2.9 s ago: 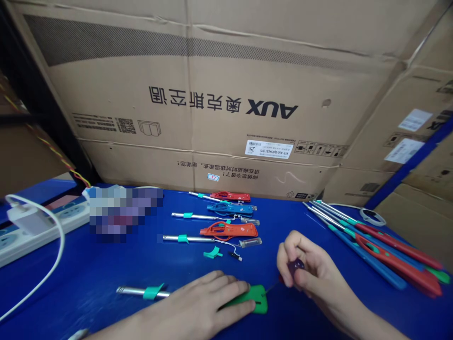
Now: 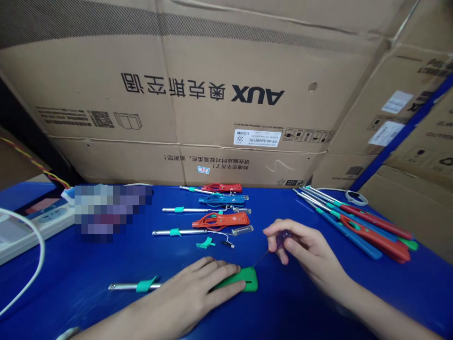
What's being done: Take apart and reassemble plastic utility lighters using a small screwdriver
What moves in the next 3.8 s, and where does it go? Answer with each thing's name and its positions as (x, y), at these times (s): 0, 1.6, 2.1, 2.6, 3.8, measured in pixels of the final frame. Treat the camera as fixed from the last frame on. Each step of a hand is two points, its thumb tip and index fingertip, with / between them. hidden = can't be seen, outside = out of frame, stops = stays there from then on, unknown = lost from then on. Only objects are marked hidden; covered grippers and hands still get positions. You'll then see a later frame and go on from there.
small purple-handled screwdriver: (273, 246) (269, 234) stops

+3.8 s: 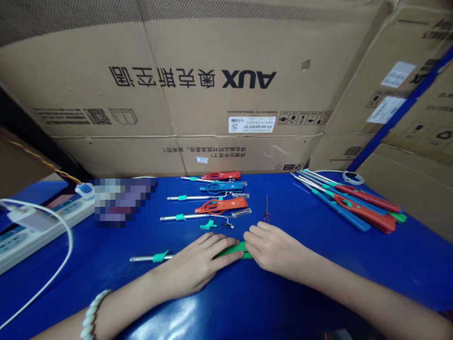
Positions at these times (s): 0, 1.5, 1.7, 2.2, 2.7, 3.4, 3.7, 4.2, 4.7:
small purple-handled screwdriver: (267, 212) (267, 212) (267, 212) (267, 212) (267, 212) (267, 212) (267, 212) (267, 212) (258, 198)
green lighter body shell with slot: (230, 250) (228, 248) (224, 249) (223, 258) (223, 262) (229, 259) stops
green lighter cover shell with sticker: hidden hidden hidden (219, 248) (218, 249) (222, 238) stops
metal lighter nozzle with teal collar and wires: (159, 258) (141, 262) (153, 250) (153, 259) (152, 261) hidden hidden hidden hidden
left hand: (219, 262)/(246, 254) (213, 243)/(214, 245) (216, 249)/(213, 252) (216, 270)/(211, 263) (211, 280)/(208, 263) (216, 249)/(210, 244) (210, 239)/(215, 237) (207, 236)/(213, 238) (207, 236)/(214, 236)
right hand: (248, 244)/(252, 252) (244, 256)/(245, 244) (240, 258)/(238, 249) (235, 261)/(224, 245) (233, 265)/(221, 244) (242, 236)/(238, 239) (253, 220)/(250, 227) (251, 223)/(253, 231) (256, 215)/(255, 221)

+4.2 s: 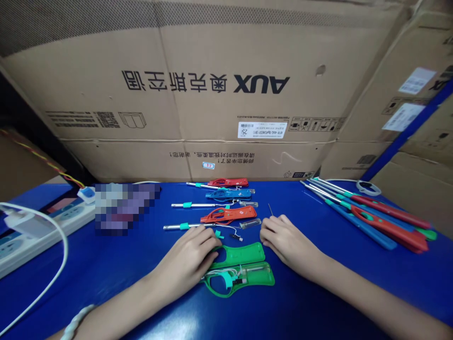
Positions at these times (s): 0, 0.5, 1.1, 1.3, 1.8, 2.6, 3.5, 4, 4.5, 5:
small purple-handled screwdriver: (272, 212) (270, 208) (266, 214) (263, 212) (278, 227) stops
teal plastic lighter trigger: (226, 279) (226, 279) (226, 279) (226, 279) (228, 280) (227, 279) (217, 324) stops
left hand: (215, 250)/(222, 252) (216, 251)/(223, 251) (217, 253)/(223, 253) (218, 252)/(224, 253) (222, 278)/(233, 278) (225, 275)/(227, 277) (228, 285)/(226, 289) (230, 271)/(226, 275) (226, 283)/(234, 268) (227, 283)/(233, 264)
right hand: (263, 236)/(265, 246) (268, 227)/(267, 234) (275, 229)/(277, 238) (268, 230)/(269, 237) (249, 292)/(252, 271) (252, 282)/(250, 270) (254, 273)/(253, 265) (252, 274)/(250, 264) (250, 276)/(248, 264) (252, 274)/(244, 267)

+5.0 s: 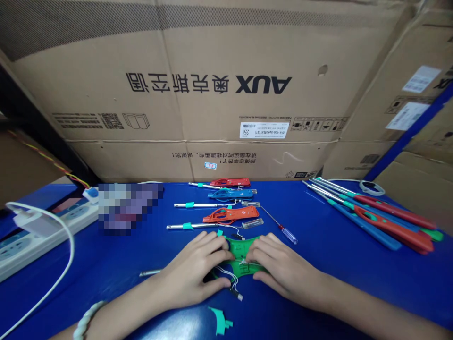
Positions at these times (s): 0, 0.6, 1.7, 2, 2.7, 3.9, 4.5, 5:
green lighter body shell with slot: (243, 269) (254, 268) stops
metal lighter nozzle with teal collar and wires: (154, 273) (154, 273) (150, 272) (151, 274) (150, 279) (166, 278) (169, 278) (167, 284)
clear lighter fuel tank: (251, 263) (252, 262) (251, 262) (251, 261) (250, 263) (250, 275) (259, 257) (258, 258)
left hand: (230, 282)/(236, 263) (233, 286)/(238, 264) (225, 256)/(223, 268) (227, 269)/(228, 275) (228, 271)/(223, 283) (237, 275)/(237, 285) (249, 254)/(244, 271) (255, 259)/(246, 281)
right hand: (254, 273)/(247, 266) (251, 262)/(245, 268) (254, 264)/(245, 265) (254, 264)/(244, 263) (255, 262)/(245, 264) (254, 275)/(245, 277) (263, 257)/(254, 258) (264, 261)/(252, 260)

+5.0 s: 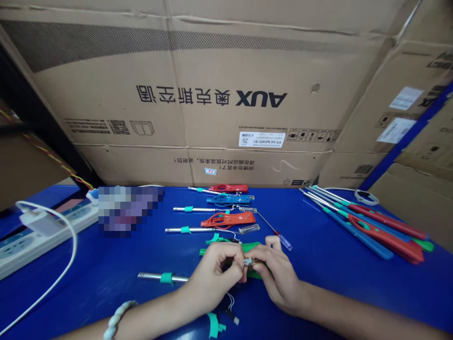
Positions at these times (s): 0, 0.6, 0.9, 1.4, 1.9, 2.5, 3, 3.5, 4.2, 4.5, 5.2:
green lighter body shell with slot: (249, 271) (249, 271) (249, 271) (249, 271) (249, 271) (249, 272) (239, 250) (238, 248) (233, 249) stops
green lighter cover shell with sticker: (244, 247) (246, 253) (245, 252) (240, 250) (238, 246) (247, 263) (238, 242) (237, 242) (232, 242) stops
metal lighter nozzle with teal collar and wires: (167, 278) (203, 285) (203, 285) (203, 285) (203, 285) (203, 285) (203, 285) (203, 285) (205, 265) (211, 259) (181, 264)
clear lighter fuel tank: (252, 262) (271, 216) (268, 218) (267, 220) (266, 220) (268, 219) (267, 220) (248, 249) (245, 258) (249, 261) (256, 267)
left hand: (249, 262)/(240, 283) (251, 247)/(246, 253) (245, 246)/(244, 251) (238, 254)/(242, 247) (231, 255)/(240, 244) (242, 280)/(250, 266) (232, 253)/(239, 243) (229, 250)/(230, 246) (196, 266)/(198, 269) (209, 273)/(208, 268) (221, 244)/(218, 251)
right hand: (257, 264)/(246, 263) (273, 221)/(268, 219) (271, 222)/(266, 221) (271, 225)/(265, 225) (271, 227)/(264, 227) (273, 225)/(267, 225) (272, 225)/(265, 225) (256, 251)/(250, 255) (249, 294)/(243, 289) (252, 304)/(243, 304) (266, 230)/(262, 235)

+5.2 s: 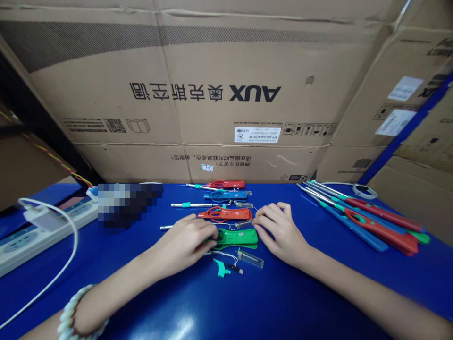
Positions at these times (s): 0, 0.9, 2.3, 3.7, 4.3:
left hand: (214, 238)/(212, 244) (171, 201)/(175, 195) stops
right hand: (258, 223)/(255, 228) (270, 211)/(268, 208) (268, 206)/(260, 199) stops

